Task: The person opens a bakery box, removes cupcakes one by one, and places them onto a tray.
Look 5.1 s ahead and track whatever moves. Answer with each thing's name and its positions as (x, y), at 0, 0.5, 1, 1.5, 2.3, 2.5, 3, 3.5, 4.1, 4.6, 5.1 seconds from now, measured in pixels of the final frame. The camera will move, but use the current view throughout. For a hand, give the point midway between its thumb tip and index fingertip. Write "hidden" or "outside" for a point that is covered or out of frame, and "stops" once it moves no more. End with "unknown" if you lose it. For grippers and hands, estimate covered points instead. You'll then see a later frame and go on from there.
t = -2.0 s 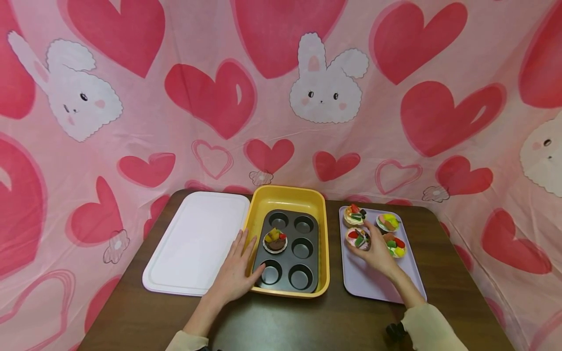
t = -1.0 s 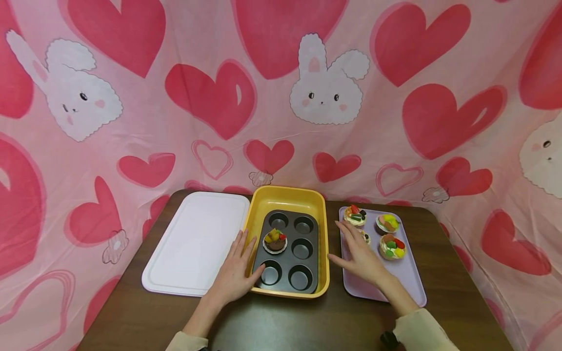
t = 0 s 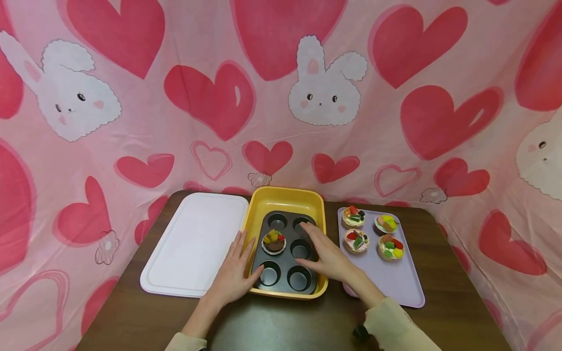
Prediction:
chocolate cupcake with yellow and red fruit topping: (273, 242) (273, 242) (273, 242) (273, 242) (274, 242) (275, 242) (275, 241) (276, 239) (284, 235) (290, 229) (295, 227)
right hand: (298, 245) (288, 246) (281, 244) (273, 244) (271, 245) (271, 245) (272, 245) (274, 242) (279, 238) (286, 230) (295, 230)

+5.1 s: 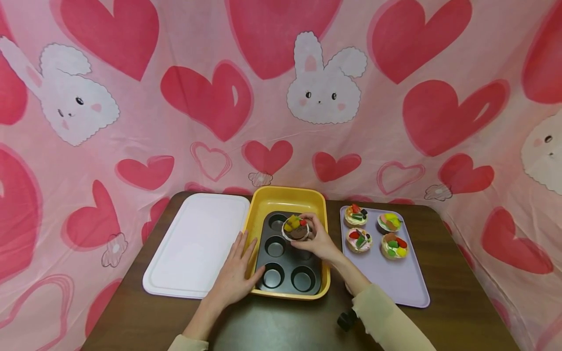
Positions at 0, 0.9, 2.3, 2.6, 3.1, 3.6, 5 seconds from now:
chocolate cupcake with yellow and red fruit topping: (296, 228) (314, 231) (361, 256) (370, 262) (384, 269) (392, 272) (396, 275)
right hand: (296, 231) (314, 233) (360, 261) (370, 265) (382, 271) (392, 275) (397, 278)

